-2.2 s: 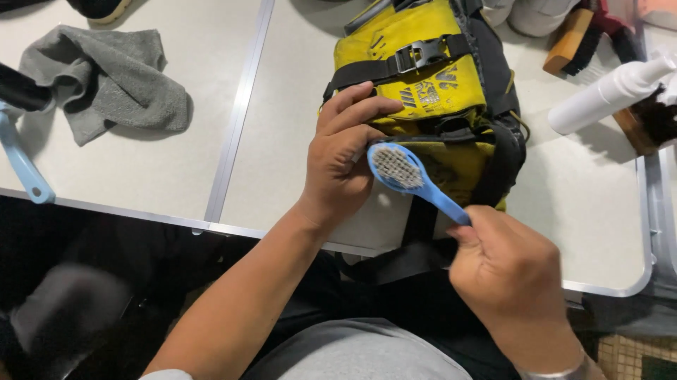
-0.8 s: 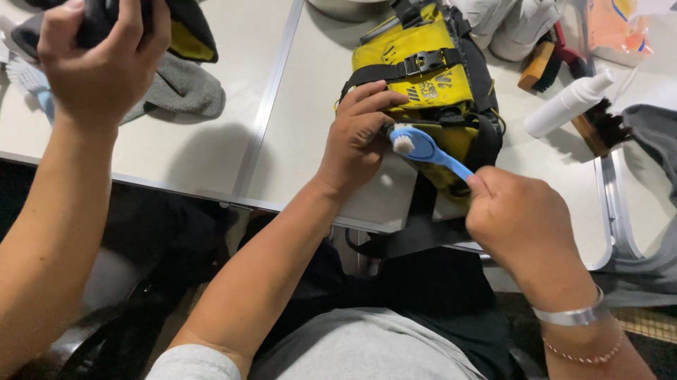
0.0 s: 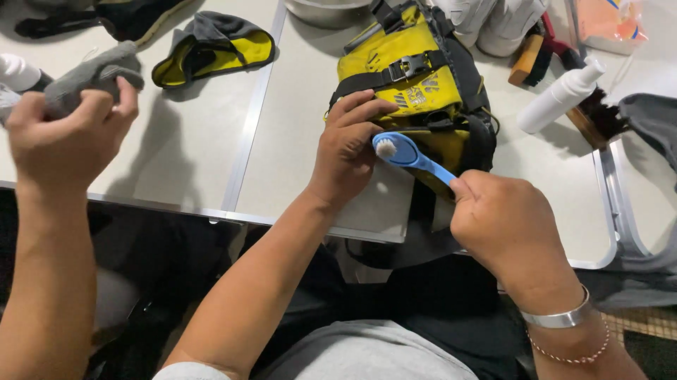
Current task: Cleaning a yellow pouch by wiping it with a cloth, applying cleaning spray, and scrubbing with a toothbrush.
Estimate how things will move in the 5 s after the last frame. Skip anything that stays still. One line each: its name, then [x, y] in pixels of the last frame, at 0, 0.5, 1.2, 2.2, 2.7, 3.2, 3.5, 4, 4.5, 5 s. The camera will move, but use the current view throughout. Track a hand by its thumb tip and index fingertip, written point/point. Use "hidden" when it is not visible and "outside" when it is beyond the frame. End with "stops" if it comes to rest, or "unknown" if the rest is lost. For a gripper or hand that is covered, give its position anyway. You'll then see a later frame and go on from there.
yellow and black pouch: [415, 97] [409, 100] [429, 106] [449, 118] [443, 124] [440, 126] [438, 135] [437, 129] [442, 136] [439, 136]
blue double-sided scrub brush: [440, 173] [442, 179] [466, 204] hidden hidden [508, 344] [478, 250] [447, 248] [450, 259] [443, 260]
left hand: [392, 135]/[388, 138] [386, 135]/[382, 135] [405, 143]/[402, 147] [428, 167]/[423, 178] [423, 167]/[405, 181] [411, 195]/[413, 180] [410, 199]/[402, 191] [411, 198]/[391, 191] [405, 193]/[406, 190] [408, 192]/[410, 187]
right hand: [462, 189]/[477, 215] [461, 192]/[473, 224] [483, 222]/[487, 245] unknown

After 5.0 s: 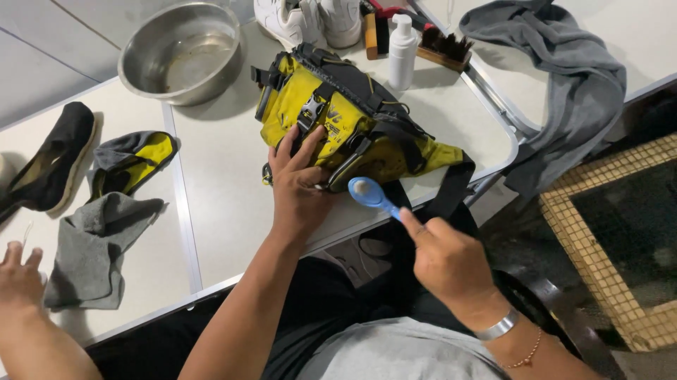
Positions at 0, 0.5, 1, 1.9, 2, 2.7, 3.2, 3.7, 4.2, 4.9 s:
yellow and black pouch: [338, 121] [340, 112] [335, 105] [278, 43] [273, 43] [297, 64] [300, 73] [251, 72] [253, 78] [276, 97]
blue double-sided scrub brush: [400, 214] [414, 199] [407, 191] [466, 62] [419, 62] [383, 65] [466, 164] [434, 182] outside [364, 57]
left hand: [344, 177]/[342, 173] [345, 170]/[327, 175] [326, 142]/[313, 141] [204, 6]/[234, 29] [203, 12]/[242, 22] [251, 42]/[278, 35] [258, 50]/[283, 42] [192, 26]/[237, 48] [183, 21]/[251, 32] outside/[242, 43]
right hand: [430, 229]/[407, 208] [438, 214]/[422, 189] [436, 203]/[418, 175] [481, 78]/[468, 41] [455, 67]/[423, 34] [420, 80]/[381, 46] [474, 154]/[529, 166] [449, 181]/[464, 177] [454, 2]/outside [337, 100]/[362, 95]

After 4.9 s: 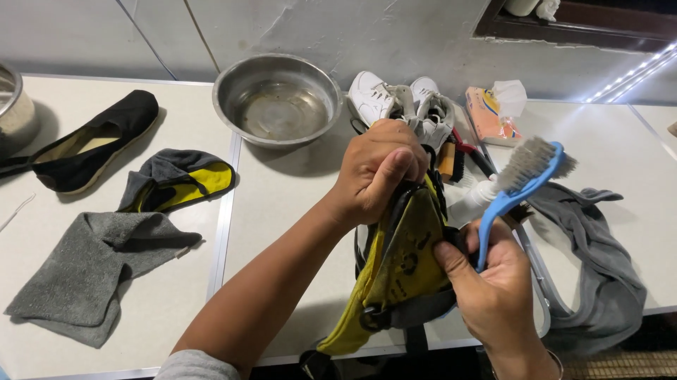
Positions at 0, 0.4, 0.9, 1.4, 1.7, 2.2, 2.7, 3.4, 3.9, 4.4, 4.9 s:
yellow and black pouch: [404, 232] [410, 231] [412, 225] [419, 218] [418, 226] [420, 230] stops
blue double-sided scrub brush: [487, 225] [492, 242] [479, 245] [486, 258] [479, 272] [479, 278] [486, 288] [510, 264] [494, 283] [495, 286] [513, 284]
left hand: [404, 150]/[407, 184] [422, 179]/[427, 196] [423, 185]/[415, 201] [421, 221]/[410, 223] [400, 241]/[400, 238] [401, 237]/[407, 237] [410, 240]/[398, 240] [415, 238]/[399, 238] [418, 241]/[403, 241] [418, 240]/[399, 238] [418, 239]/[398, 237]
right hand: [443, 245]/[470, 253] [450, 248]/[476, 257] [439, 249]/[463, 259] [441, 267]/[468, 272] [436, 280]/[462, 286] [470, 281]/[467, 291] [501, 278]/[472, 267] [476, 270]/[482, 248] [437, 258]/[451, 268] [440, 265]/[456, 270] [460, 263]/[471, 282]

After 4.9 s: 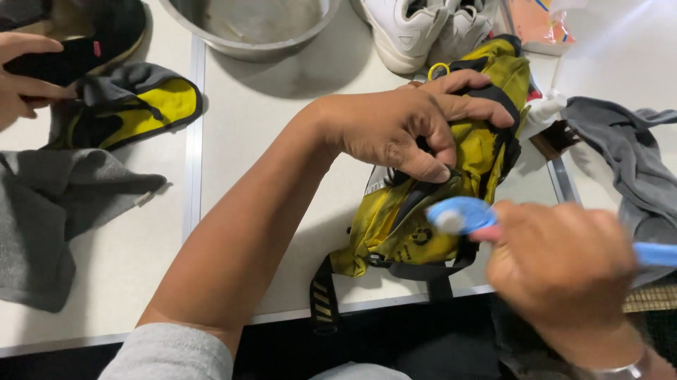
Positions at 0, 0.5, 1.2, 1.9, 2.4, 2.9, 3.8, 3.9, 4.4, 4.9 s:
yellow and black pouch: [444, 169] [448, 167] [451, 166] [453, 167] [452, 165] [451, 165] [454, 164] stops
blue double-sided scrub brush: [566, 237] [574, 230] [547, 243] [534, 262] [542, 261] [548, 261] [544, 265] [571, 237] [544, 260] [537, 265]
left hand: [443, 180]/[415, 177] [448, 179]/[415, 175] [448, 177]/[425, 182] [447, 178]/[423, 181] [449, 178]/[424, 181] [447, 180]/[424, 182] [452, 180]/[433, 184] [451, 177]/[428, 181] stops
right hand: [496, 209]/[504, 233] [482, 212]/[499, 223] [465, 213]/[483, 222] [474, 225]/[482, 233] [478, 221]/[486, 229] [488, 223]/[497, 230] [470, 231]/[487, 244] [500, 214]/[503, 219] [473, 231]/[489, 232] [469, 234]/[485, 235]

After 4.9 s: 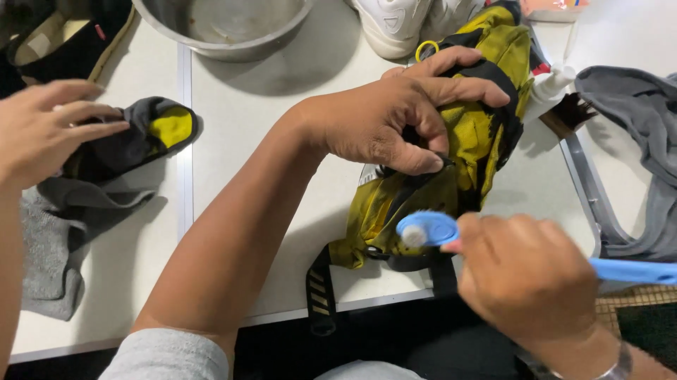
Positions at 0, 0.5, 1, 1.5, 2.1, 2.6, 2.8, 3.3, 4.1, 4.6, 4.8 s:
yellow and black pouch: [444, 148] [445, 152] [453, 151] [451, 149] [436, 160] [426, 159] [429, 162] [428, 161] [436, 159] stops
blue double-sided scrub brush: [537, 256] [552, 236] [564, 223] [572, 224] [575, 230] [582, 212] [557, 230] [524, 246] [561, 234] [577, 218] [524, 257]
left hand: [440, 165]/[417, 169] [441, 168]/[425, 175] [441, 168]/[432, 176] [441, 166]/[436, 174] [436, 169]/[424, 179] [432, 167]/[413, 171] [432, 168]/[408, 167] [432, 168]/[410, 170] [435, 162]/[412, 166] [437, 164]/[423, 170] [437, 165]/[418, 173]
right hand: [462, 225]/[482, 225] [480, 210]/[493, 226] [489, 213]/[501, 221] [497, 209]/[504, 211] [496, 198]/[495, 205] [499, 192]/[495, 189] [481, 202]/[489, 212] [473, 212]/[473, 210] [484, 201]/[491, 192] [505, 199]/[488, 196] [444, 233]/[467, 249]

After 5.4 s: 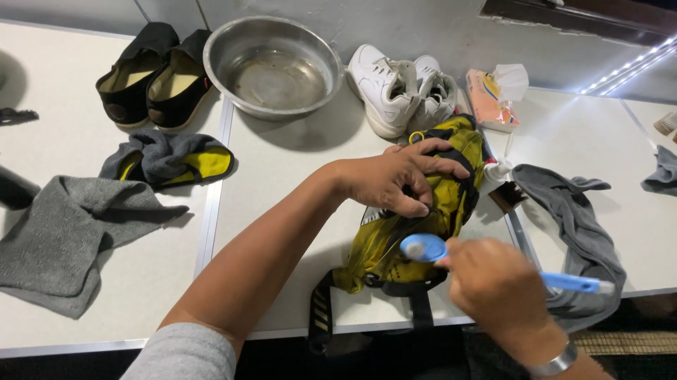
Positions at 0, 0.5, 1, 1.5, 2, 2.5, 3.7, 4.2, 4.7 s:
yellow and black pouch: [423, 208] [420, 206] [427, 206] [427, 201] [425, 204] [426, 205] [426, 205] [433, 208] [437, 207]
blue double-sided scrub brush: [504, 269] [481, 285] [494, 285] [522, 269] [480, 287] [478, 285] [489, 277] [493, 295] [498, 293]
right hand: [447, 250]/[455, 259] [431, 259]/[443, 266] [442, 256]/[450, 259] [467, 250]/[464, 251] [427, 264]/[439, 267] [424, 263]/[436, 266] [442, 247]/[448, 255] [457, 288]/[459, 270] [476, 286]/[466, 273]

